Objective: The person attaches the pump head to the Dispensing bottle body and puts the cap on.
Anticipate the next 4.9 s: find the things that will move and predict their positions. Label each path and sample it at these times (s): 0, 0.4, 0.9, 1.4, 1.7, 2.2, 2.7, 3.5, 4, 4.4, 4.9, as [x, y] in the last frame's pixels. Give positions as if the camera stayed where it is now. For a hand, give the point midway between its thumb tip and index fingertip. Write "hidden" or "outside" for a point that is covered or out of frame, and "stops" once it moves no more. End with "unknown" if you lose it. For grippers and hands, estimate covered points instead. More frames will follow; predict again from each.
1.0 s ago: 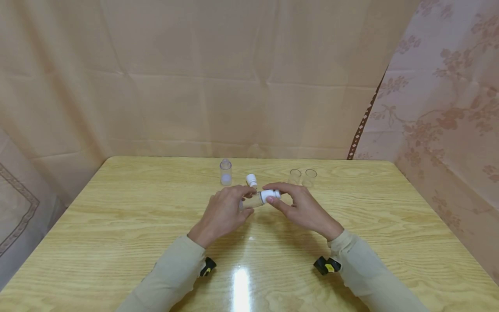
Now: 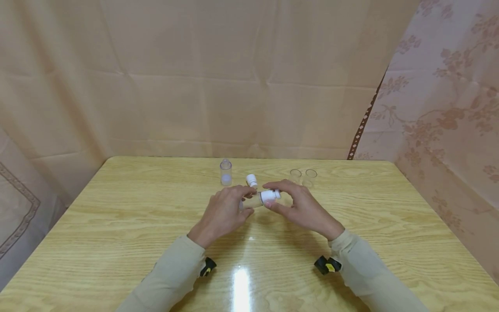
right hand: [265, 196] [266, 199] [267, 198] [267, 198] [276, 194] [290, 180] [292, 175] [292, 177] [291, 175] [290, 178] [287, 185]

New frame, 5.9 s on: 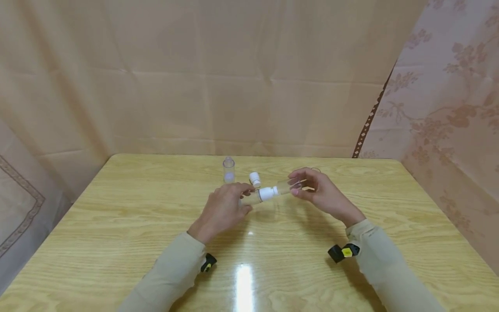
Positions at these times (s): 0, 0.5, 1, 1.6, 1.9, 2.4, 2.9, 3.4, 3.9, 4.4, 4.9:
clear plastic cap: [292, 185] [292, 184] [289, 186] [286, 188] [284, 189] [279, 192] [277, 193] [277, 193] [274, 194] stops
right hand: [291, 185] [293, 183] [290, 185] [284, 190] [282, 190] [278, 194] [274, 195] stops

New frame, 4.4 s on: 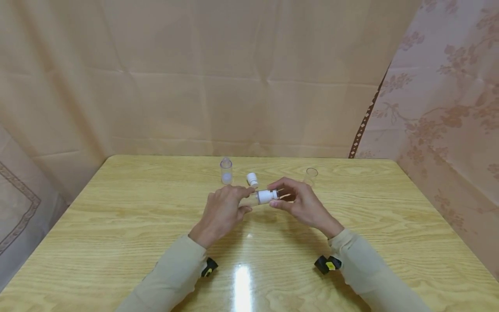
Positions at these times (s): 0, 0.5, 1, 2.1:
clear dispensing bottle body: [249, 200] [249, 200] [239, 191] hidden
white pump head: [267, 196] [268, 195] [257, 182] hidden
clear plastic cap: [270, 196] [270, 194] [259, 181] hidden
left hand: [255, 200] [256, 201] [246, 192] unknown

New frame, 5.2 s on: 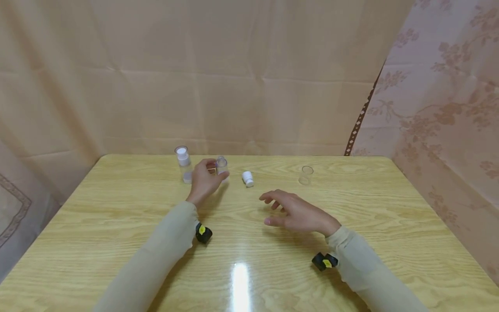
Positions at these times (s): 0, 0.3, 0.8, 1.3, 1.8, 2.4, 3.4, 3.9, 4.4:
clear dispensing bottle body: [221, 168] [220, 167] [220, 168] [218, 175] [216, 175] [216, 175] [221, 177] stops
white pump head: [248, 179] [248, 179] [248, 179] [248, 179] [248, 179] [248, 179] [245, 176] [248, 175] [263, 178]
left hand: [222, 167] [224, 168] [226, 169] [225, 175] [222, 176] [222, 176] [226, 178] stops

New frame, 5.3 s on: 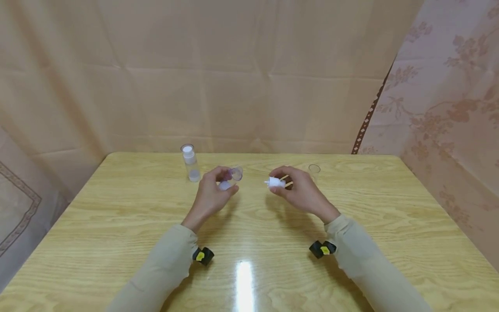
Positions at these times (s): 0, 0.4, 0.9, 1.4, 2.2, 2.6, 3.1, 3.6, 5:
clear dispensing bottle body: [231, 179] [233, 179] [237, 182] [240, 184] [244, 186] stops
white pump head: [276, 182] [274, 182] [272, 179] [272, 179] [270, 179] [268, 181] stops
left hand: [237, 180] [237, 182] [240, 183] [244, 184] [247, 187] stops

